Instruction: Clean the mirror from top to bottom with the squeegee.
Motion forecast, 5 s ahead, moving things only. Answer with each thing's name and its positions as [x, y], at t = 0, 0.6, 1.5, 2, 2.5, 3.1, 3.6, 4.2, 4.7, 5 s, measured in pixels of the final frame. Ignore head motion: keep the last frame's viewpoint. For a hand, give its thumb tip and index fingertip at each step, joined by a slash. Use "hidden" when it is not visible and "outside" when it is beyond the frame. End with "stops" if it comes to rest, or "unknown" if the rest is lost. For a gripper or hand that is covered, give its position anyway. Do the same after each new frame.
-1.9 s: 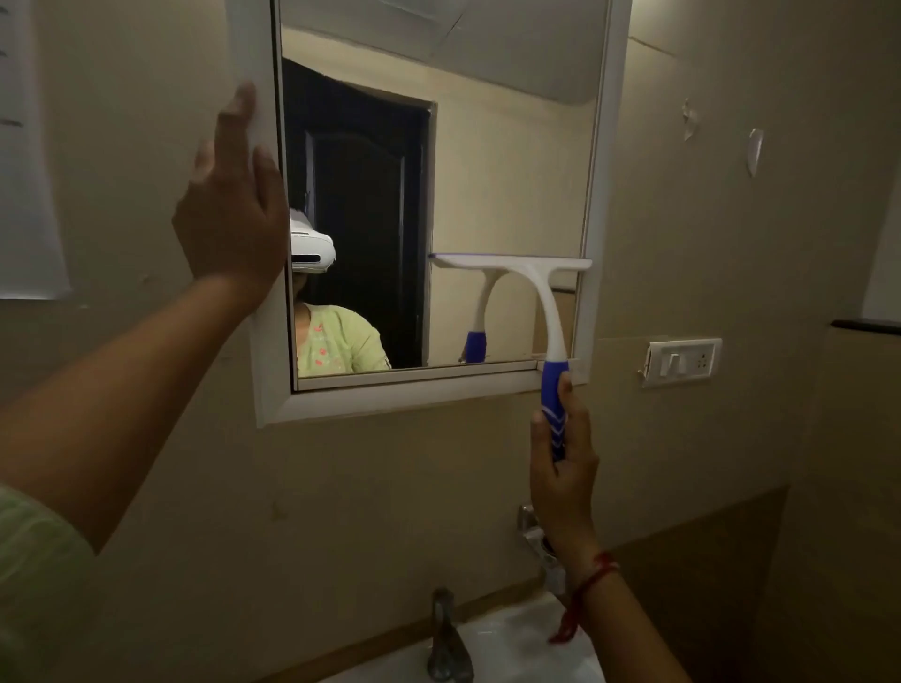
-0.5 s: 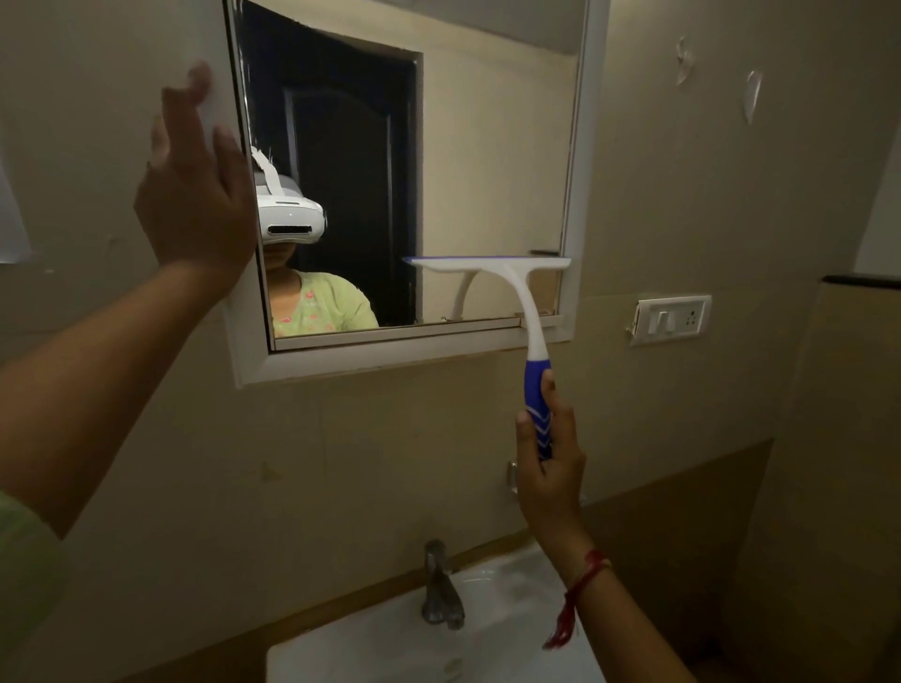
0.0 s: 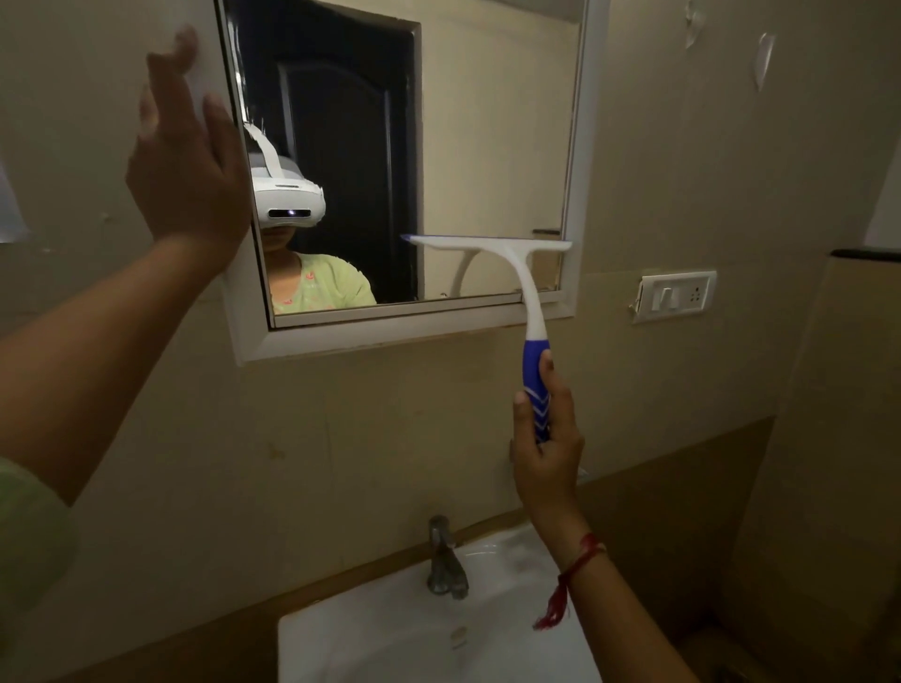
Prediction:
white squeegee with blue handle: [534, 315] [539, 334] [499, 113] outside outside outside outside outside [380, 53] [386, 117]
left hand: [200, 89]/[174, 34] [200, 91]/[178, 37] [207, 98]/[178, 30] [216, 97]/[186, 38] [218, 97]/[192, 41] [213, 95]/[187, 42] [211, 96]/[186, 43] [208, 94]/[182, 42] [204, 94]/[178, 38] [200, 94]/[177, 42]
right hand: [513, 396]/[540, 352] [524, 416]/[549, 368] [497, 223]/[524, 150] outside outside outside outside [348, 98]/outside [353, 180]/[400, 101] [361, 240]/[404, 164]

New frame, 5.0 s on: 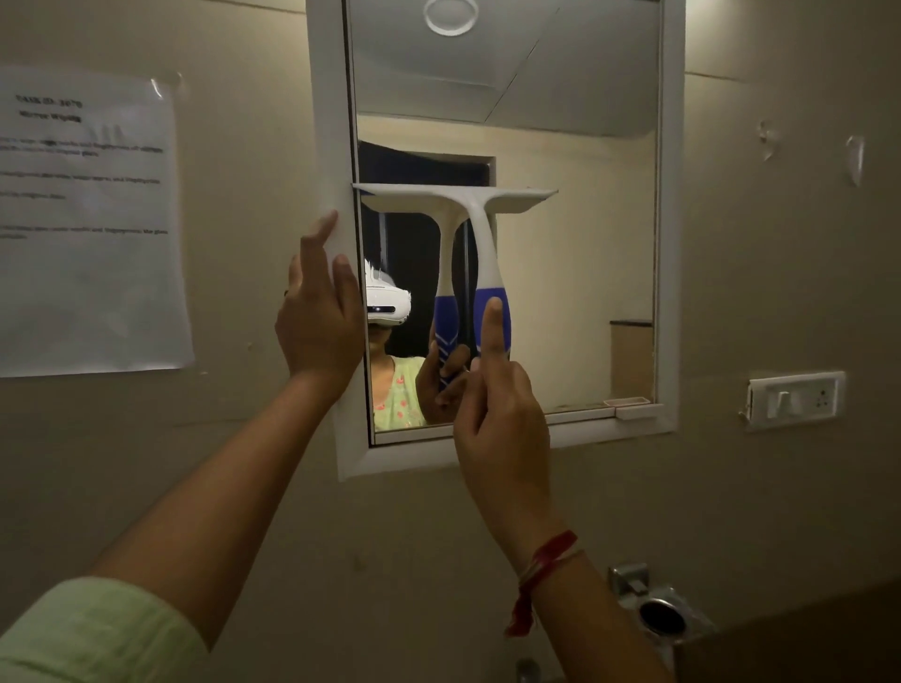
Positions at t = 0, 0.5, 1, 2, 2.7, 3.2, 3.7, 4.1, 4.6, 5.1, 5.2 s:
white squeegee with blue handle: [489, 269] [491, 337] [493, 391] [498, 486] [504, 521] [508, 523] [577, 315] [585, 63] [576, 16] stops
left hand: [336, 256]/[324, 220] [326, 256]/[322, 223] [324, 257]/[322, 223] [320, 257]/[312, 236] [318, 265]/[330, 261] [320, 268]/[329, 266] [321, 268]/[317, 243] [327, 267]/[326, 216] [327, 258]/[328, 222] stops
right hand: [463, 373]/[504, 306] [464, 444]/[499, 382] [467, 507]/[504, 439] [482, 609]/[510, 531] [493, 652]/[520, 567] [497, 652]/[523, 574] [574, 420]/[596, 366] [581, 158]/[608, 106] [564, 100]/[591, 56] [557, 104]/[586, 55] [558, 106]/[587, 57]

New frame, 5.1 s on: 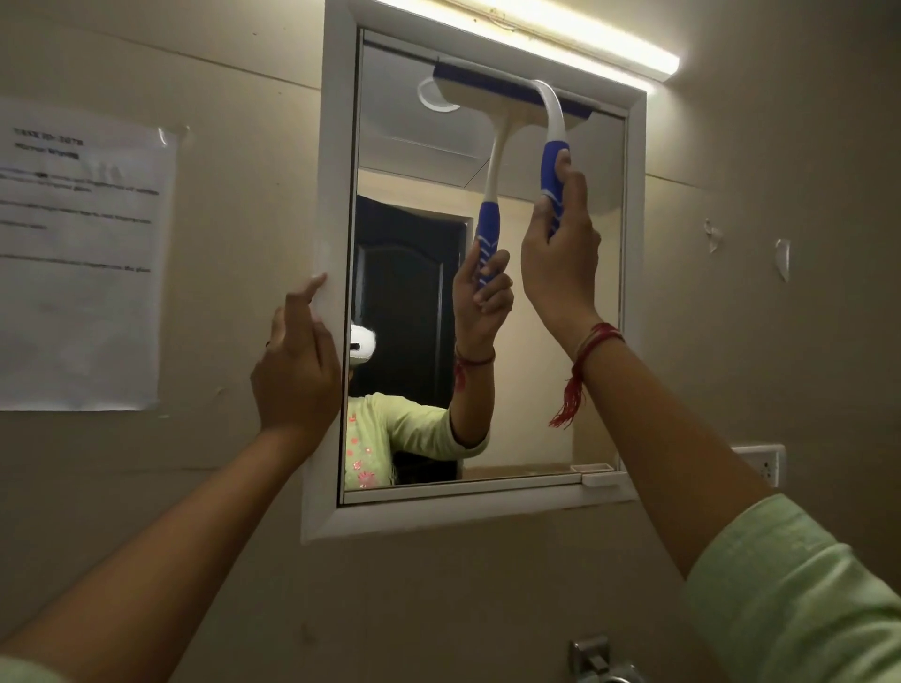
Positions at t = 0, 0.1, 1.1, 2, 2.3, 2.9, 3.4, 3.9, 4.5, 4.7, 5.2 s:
white squeegee with blue handle: [556, 131] [556, 131] [562, 251] [566, 385] [568, 418] [569, 500] [574, 561] [584, 564] [626, 263] [621, 181] [603, 147]
right hand: [540, 198]/[566, 162] [540, 200]/[567, 163] [548, 325]/[575, 282] [552, 475]/[579, 417] [551, 515]/[581, 458] [556, 611]/[576, 545] outside/[583, 612] outside/[600, 617] [624, 336]/[644, 298] [614, 249]/[636, 207] [601, 210]/[622, 170]

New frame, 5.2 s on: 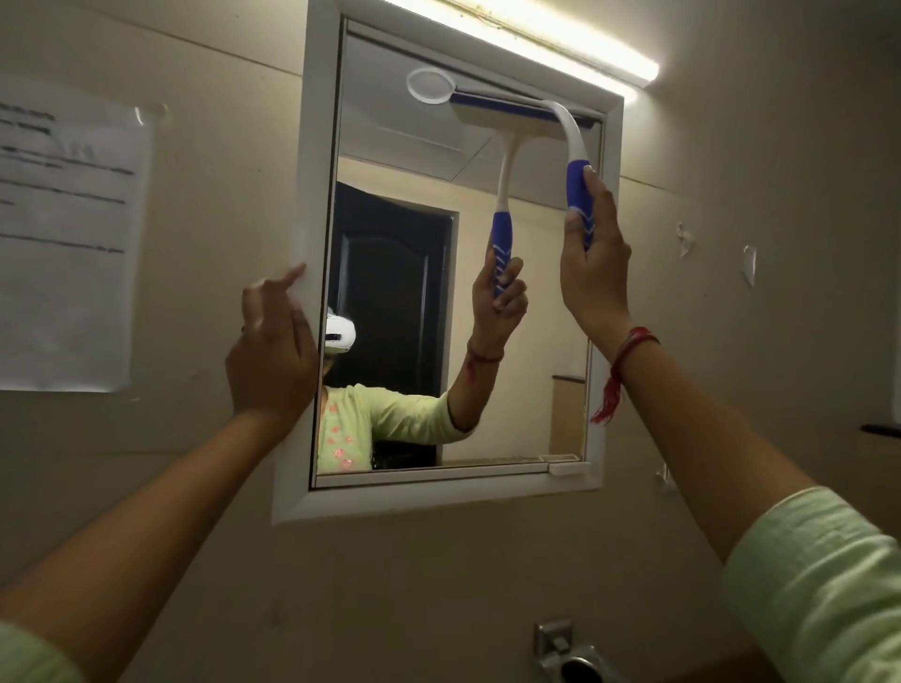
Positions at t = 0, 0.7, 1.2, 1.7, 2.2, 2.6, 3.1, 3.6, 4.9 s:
white squeegee with blue handle: [576, 149] [582, 196] [580, 263] [574, 343] [571, 427] [566, 484] [565, 558] [570, 555] [568, 536]
right hand: [572, 210]/[593, 172] [573, 256]/[599, 219] [570, 328]/[594, 288] [567, 418]/[590, 372] [558, 509]/[586, 462] [551, 579]/[578, 525] [557, 656]/[580, 590] [566, 665]/[589, 593] [584, 659]/[592, 584]

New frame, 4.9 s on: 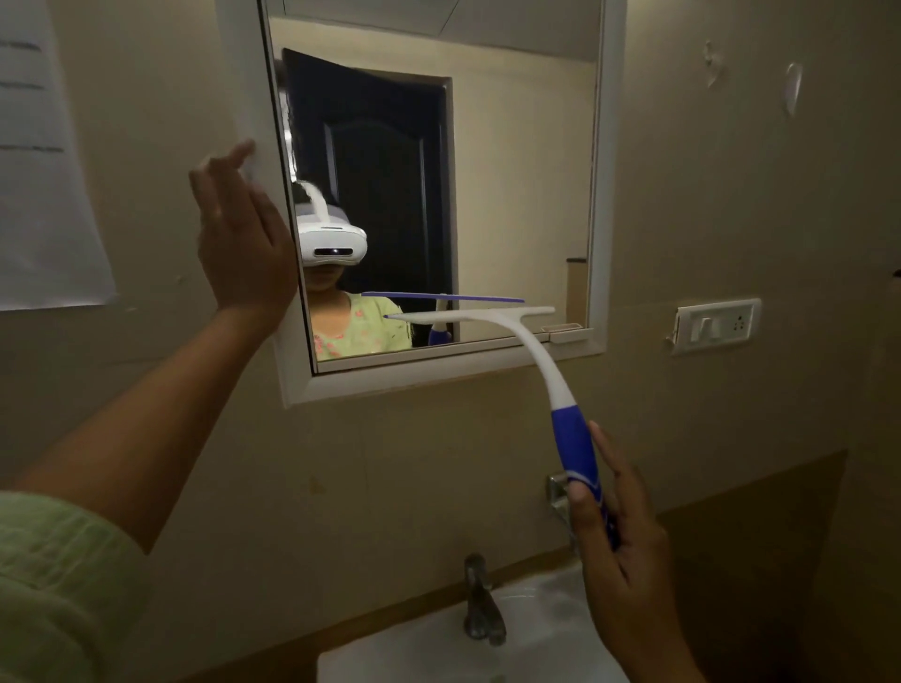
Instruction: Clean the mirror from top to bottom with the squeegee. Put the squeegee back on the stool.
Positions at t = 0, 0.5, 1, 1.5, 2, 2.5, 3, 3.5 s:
white squeegee with blue handle: [558, 387] [609, 362] [563, 487] outside outside outside outside outside
left hand: [246, 182]/[244, 146] [295, 311]/[270, 277] [317, 640]/[273, 609] outside outside outside outside outside
right hand: [572, 488]/[581, 426] [636, 464]/[632, 401] [632, 590]/[603, 517] outside outside outside outside outside

